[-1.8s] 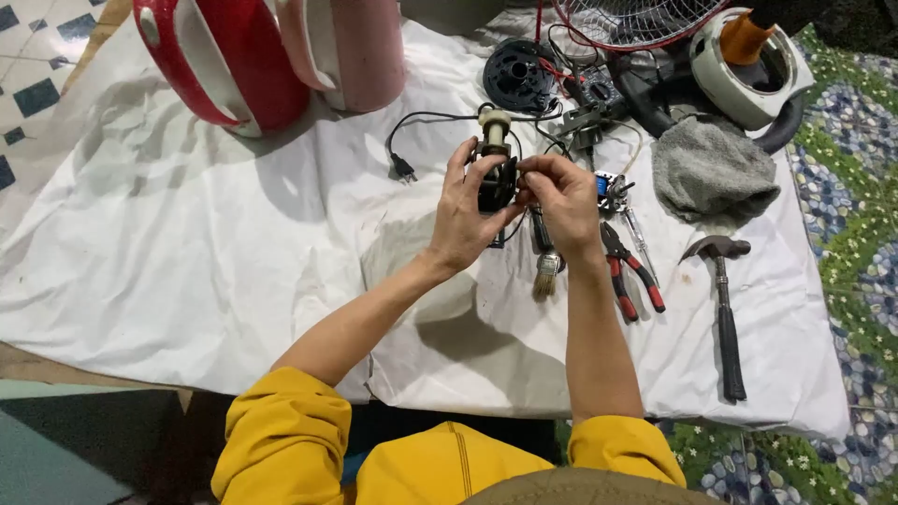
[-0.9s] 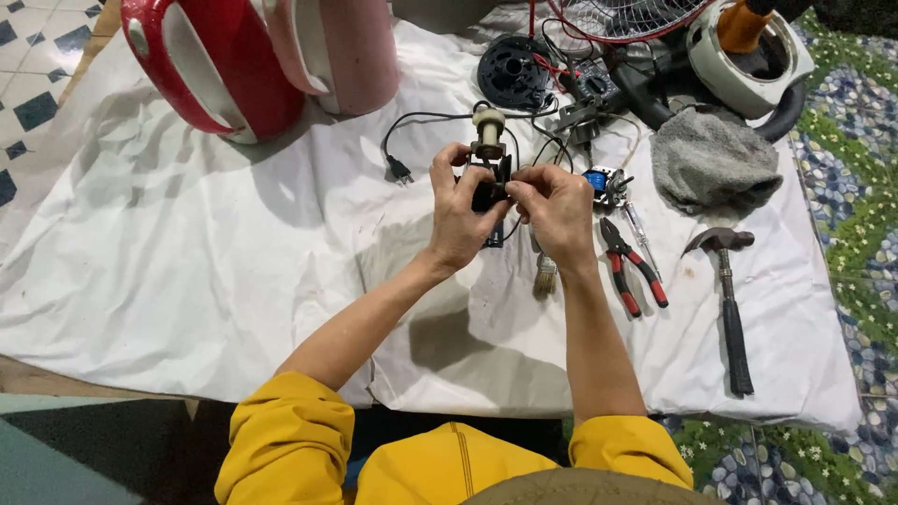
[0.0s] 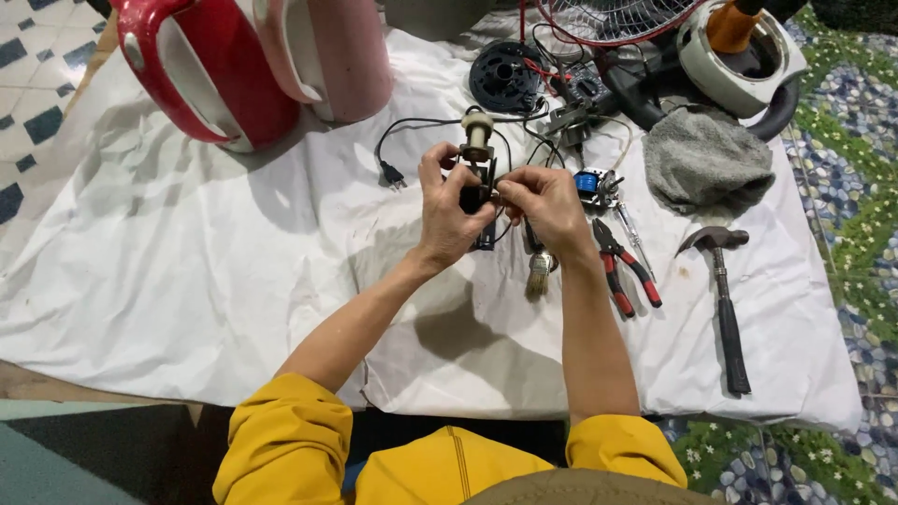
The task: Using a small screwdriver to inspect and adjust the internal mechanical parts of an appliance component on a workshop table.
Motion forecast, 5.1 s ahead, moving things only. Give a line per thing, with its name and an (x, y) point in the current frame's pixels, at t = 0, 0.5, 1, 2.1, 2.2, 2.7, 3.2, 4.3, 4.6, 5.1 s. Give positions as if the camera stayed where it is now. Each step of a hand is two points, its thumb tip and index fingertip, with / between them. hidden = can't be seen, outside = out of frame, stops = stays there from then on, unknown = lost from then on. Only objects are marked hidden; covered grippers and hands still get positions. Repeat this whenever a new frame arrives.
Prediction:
left hand: (492, 201)/(473, 187) (496, 200)/(477, 183) (444, 168)/(438, 164) (452, 187)/(452, 173) (452, 187)/(453, 174) (456, 190)/(454, 179) (459, 191)/(455, 180) (450, 181)/(452, 178) (446, 172)/(448, 169) (495, 204)/(443, 158)
right hand: (499, 184)/(498, 185) (499, 174)/(501, 179) (491, 176)/(498, 183) (504, 174)/(499, 182) (491, 181)/(498, 192) (499, 182)/(502, 195) (498, 185)/(499, 196) (493, 189)/(496, 182) (486, 180)/(493, 171) (501, 157)/(491, 153)

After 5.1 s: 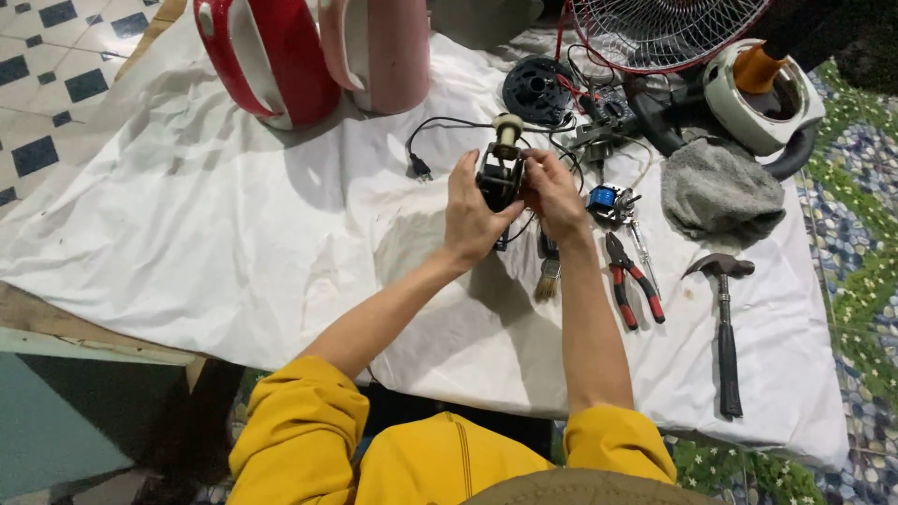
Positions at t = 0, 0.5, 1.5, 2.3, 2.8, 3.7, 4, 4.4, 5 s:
black fan neck bracket with cream cylindrical post: (500, 182) (494, 165) stops
left hand: (519, 202)/(477, 152) (509, 174)/(475, 133) (515, 175)/(482, 133) stops
right hand: (530, 159)/(521, 154) (529, 155)/(526, 144) (537, 168)/(525, 150) (523, 175)/(524, 156) (530, 171)/(522, 157) (520, 170)/(522, 158) (520, 169)/(521, 163) (533, 152)/(517, 174) (525, 175)/(529, 151)

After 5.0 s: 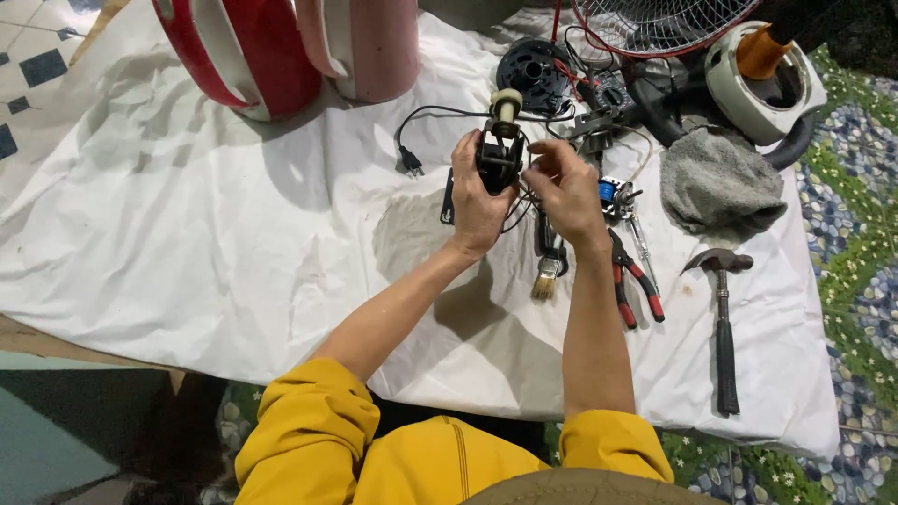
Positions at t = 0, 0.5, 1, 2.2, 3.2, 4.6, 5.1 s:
left hand: (514, 178)/(480, 131) (515, 175)/(480, 132) (516, 176)/(479, 131) (514, 175)/(475, 135) (478, 151)/(478, 144) (480, 160)/(478, 151) (480, 159)/(478, 152)
right hand: (524, 173)/(528, 149) (525, 171)/(523, 160) (526, 163)/(519, 180) (521, 162)/(512, 172) (529, 166)/(524, 162) (529, 156)/(521, 176) (526, 158)/(522, 175)

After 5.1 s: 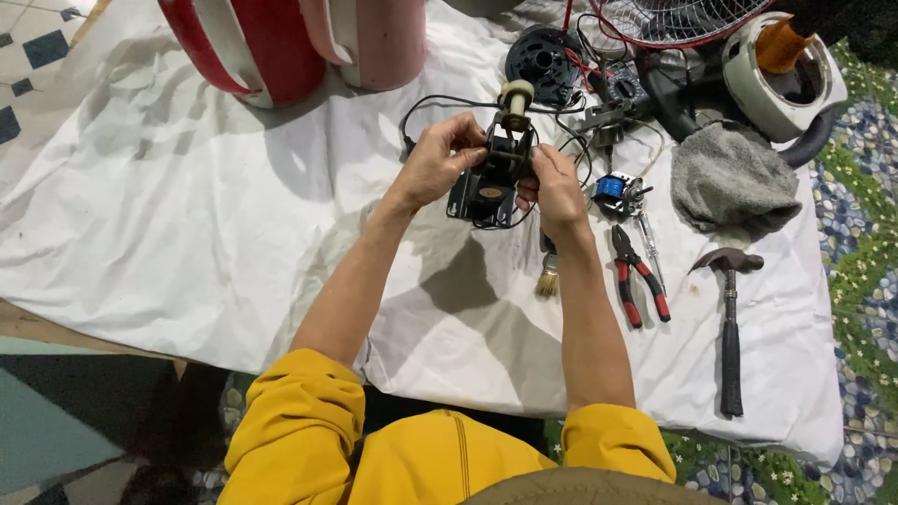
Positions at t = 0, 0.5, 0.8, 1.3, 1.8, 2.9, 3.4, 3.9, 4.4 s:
left hand: (487, 151)/(486, 144) (489, 150)/(486, 142) (484, 171)/(482, 153) (483, 162)/(483, 146) (480, 158)/(482, 158) (482, 152)/(480, 141) (480, 156)/(473, 132) (479, 160)/(470, 137) (480, 176)/(474, 133)
right hand: (535, 151)/(529, 168) (534, 151)/(533, 172) (541, 140)/(528, 176) (501, 151)/(529, 108) (493, 171)/(527, 115) stops

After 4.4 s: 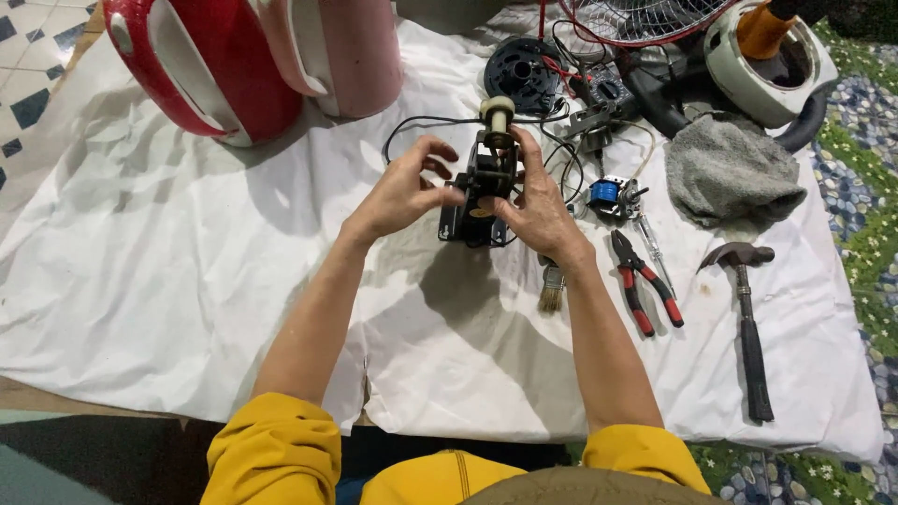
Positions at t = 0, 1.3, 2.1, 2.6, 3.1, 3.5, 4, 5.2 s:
left hand: (464, 198)/(453, 154) (461, 185)/(453, 166) (455, 173)/(452, 170) (454, 170)/(449, 164) (464, 204)/(451, 159) (461, 188)/(455, 163) (463, 214)/(454, 160) (453, 170)/(454, 168)
right hand: (479, 197)/(510, 127) (490, 217)/(506, 210) (492, 219)/(505, 218) (489, 215)/(501, 218) (489, 216)/(502, 216) (492, 222)/(502, 218) stops

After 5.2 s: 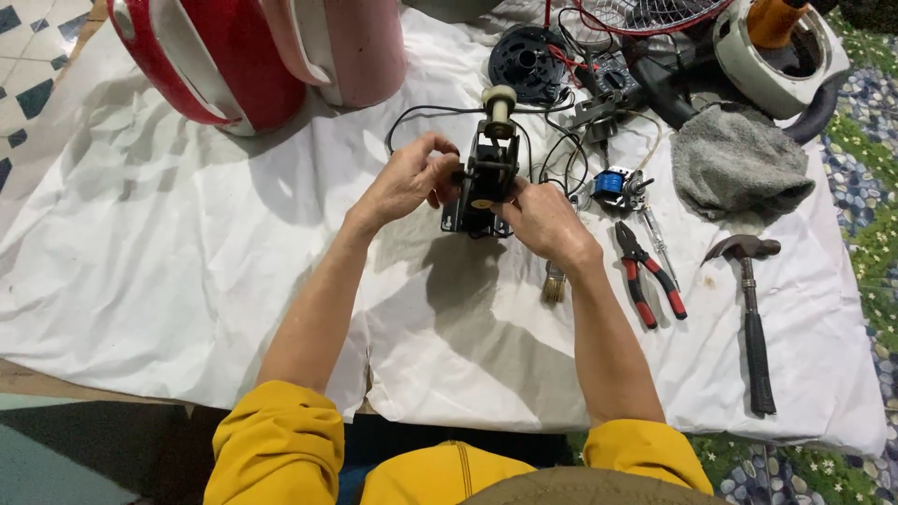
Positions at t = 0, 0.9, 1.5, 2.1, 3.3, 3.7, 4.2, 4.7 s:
left hand: (457, 158)/(458, 157) (462, 172)/(458, 161) (470, 186)/(465, 159) (463, 182)/(454, 135) (462, 168)/(448, 140) (466, 170)/(455, 143) (458, 154)/(457, 172) (470, 188)/(463, 164)
right hand: (497, 212)/(505, 207) (496, 207)/(512, 191) (502, 194)/(514, 195) stops

